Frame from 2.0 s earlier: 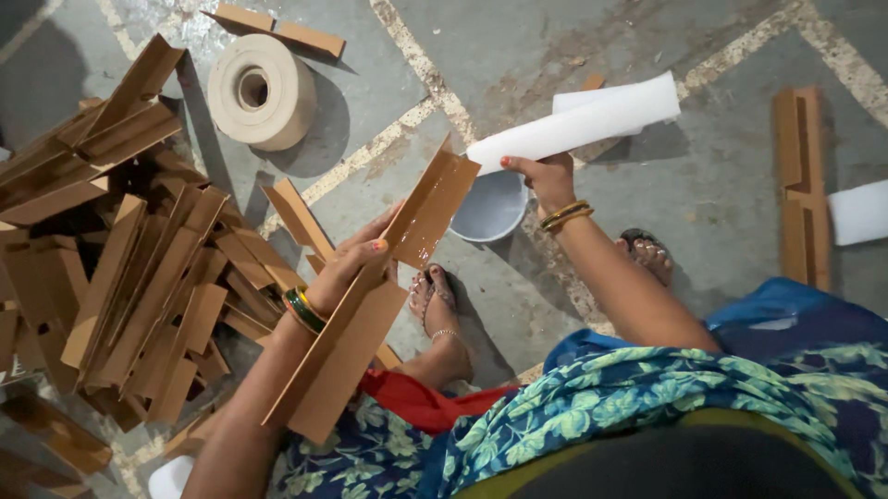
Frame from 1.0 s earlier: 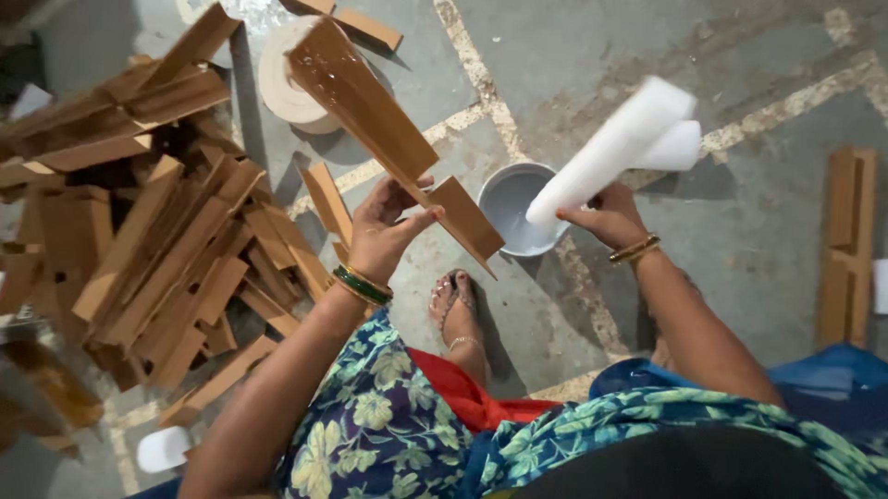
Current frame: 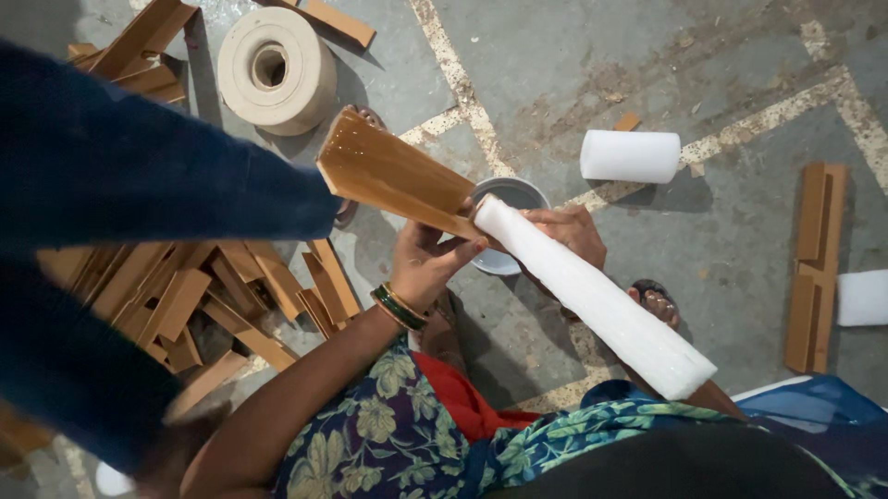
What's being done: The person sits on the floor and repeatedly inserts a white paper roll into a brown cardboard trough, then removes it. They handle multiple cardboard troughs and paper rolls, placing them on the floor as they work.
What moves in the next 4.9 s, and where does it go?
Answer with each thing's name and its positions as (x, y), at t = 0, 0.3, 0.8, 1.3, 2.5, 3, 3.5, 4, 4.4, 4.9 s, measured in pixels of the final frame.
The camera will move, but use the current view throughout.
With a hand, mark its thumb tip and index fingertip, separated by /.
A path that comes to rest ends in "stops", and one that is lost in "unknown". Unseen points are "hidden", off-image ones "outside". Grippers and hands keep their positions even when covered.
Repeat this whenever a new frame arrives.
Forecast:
notched brown cardboard trough: (413, 187) (400, 182) (333, 188) (343, 199) (321, 200) (319, 162) (348, 159) (371, 160) (380, 167) (378, 165)
long white foam roll: (590, 295) (578, 299) (568, 295) (583, 299) (537, 261) (488, 213) (522, 176) (542, 161) (549, 156) (551, 154)
left hand: (477, 244)/(462, 204) (465, 239)/(453, 202) (379, 223)/(362, 193) (396, 241)/(383, 218) (381, 241)/(360, 203) (373, 204)/(346, 172) (386, 202)/(366, 176) (403, 205)/(388, 182) (407, 208)/(393, 179) (407, 207)/(395, 178)
right hand: (511, 258)/(516, 232) (513, 257)/(518, 234) (525, 252)/(527, 233) (522, 244)/(524, 228) (517, 227)/(515, 215) (502, 227)/(511, 212) (528, 216)/(534, 190) (530, 219)/(543, 193) stops

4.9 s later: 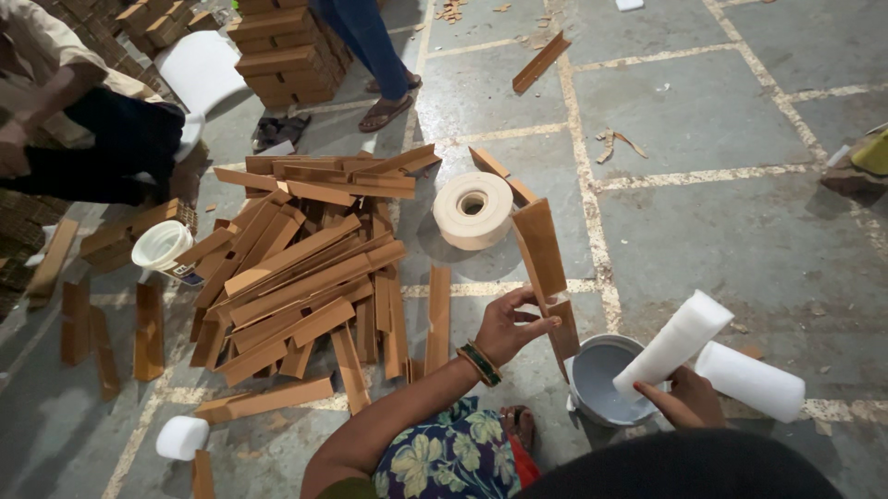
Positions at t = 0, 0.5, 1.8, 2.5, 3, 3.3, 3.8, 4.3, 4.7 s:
notched brown cardboard trough: (548, 281) (548, 281) (522, 313) (515, 334) (506, 319) (484, 328) (477, 332) (488, 314) (494, 310)
long white foam roll: (673, 342) (672, 342) (736, 381) (695, 372) (680, 365) (674, 363) (688, 359) (664, 367) (662, 367)
left hand: (555, 321)/(554, 296) (554, 321)/(552, 297) (529, 353)/(531, 344) (534, 385)/(535, 375) (518, 362)/(518, 332) (487, 360)/(491, 338) (501, 376)/(500, 365) (493, 347)/(486, 324) (494, 335)/(499, 319)
right hand: (638, 386)/(655, 372) (637, 385)/(655, 370) (639, 390)/(651, 365) (601, 397)/(607, 371) (597, 392)/(610, 363) (603, 394)/(615, 371) (590, 390)/(599, 370) (591, 386)/(602, 371) (595, 389)/(609, 375)

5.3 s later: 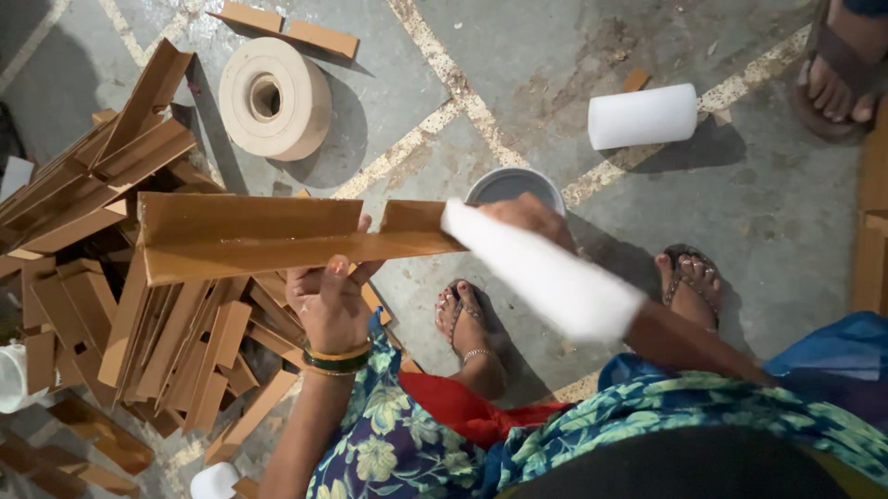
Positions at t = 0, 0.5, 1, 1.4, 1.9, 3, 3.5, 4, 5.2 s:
notched brown cardboard trough: (312, 236) (278, 244) (245, 250) (251, 258) (268, 250) (96, 438) (204, 475) (229, 468) (269, 411)
long white foam roll: (541, 270) (539, 275) (556, 206) (537, 312) (497, 317) (570, 141) (557, 154) (559, 158) (552, 131)
left hand: (340, 258)/(329, 236) (293, 263)/(287, 235) (285, 260)/(267, 229) (378, 255)/(355, 240) (396, 258)/(382, 258) (120, 457)/(117, 431) (232, 486)/(238, 469) (292, 473)/(293, 453) (321, 302)/(329, 309)
right hand: (495, 257)/(490, 233) (503, 235)/(500, 224) (506, 244)/(508, 216) (485, 254)/(489, 230) (477, 251)/(474, 230) (535, 210)/(542, 178) (550, 195)/(557, 168) (552, 175)/(563, 169) (525, 185)/(540, 155)

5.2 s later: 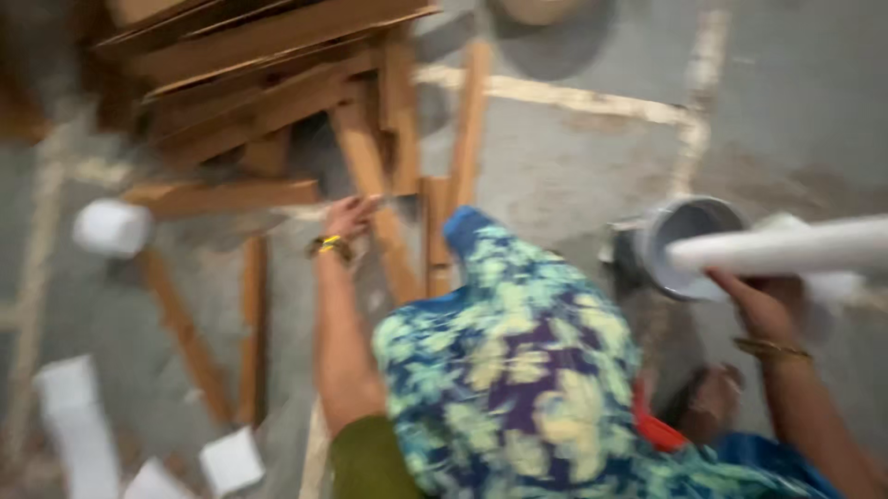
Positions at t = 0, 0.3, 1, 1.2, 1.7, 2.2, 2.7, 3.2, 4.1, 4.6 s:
long white foam roll: (784, 249) (811, 242) (835, 320) (842, 380) (803, 448) (794, 457) (780, 464) (744, 428) (745, 406) (753, 472)
notched brown cardboard trough: (377, 201) (392, 102) (812, 95) (763, 140) (675, 236) (662, 233) (676, 241) (682, 225) (653, 246) (641, 261)
left hand: (376, 199)/(374, 209) (406, 163)/(396, 140) (747, 218)/(777, 166) (741, 246)/(749, 205) (709, 303)/(722, 259) (695, 305)/(703, 263) (712, 310)/(715, 265) (711, 265)/(683, 188) (701, 294)/(685, 219) (694, 329)/(687, 250)
right hand: (712, 270)/(736, 253) (711, 261)/(735, 254) (740, 310)/(758, 287) (742, 331)/(773, 310) (735, 346)/(773, 333) (744, 351)/(772, 344) (757, 356)/(774, 356) (727, 339)/(748, 338) (732, 329)/(745, 328) (727, 362)/(753, 352)

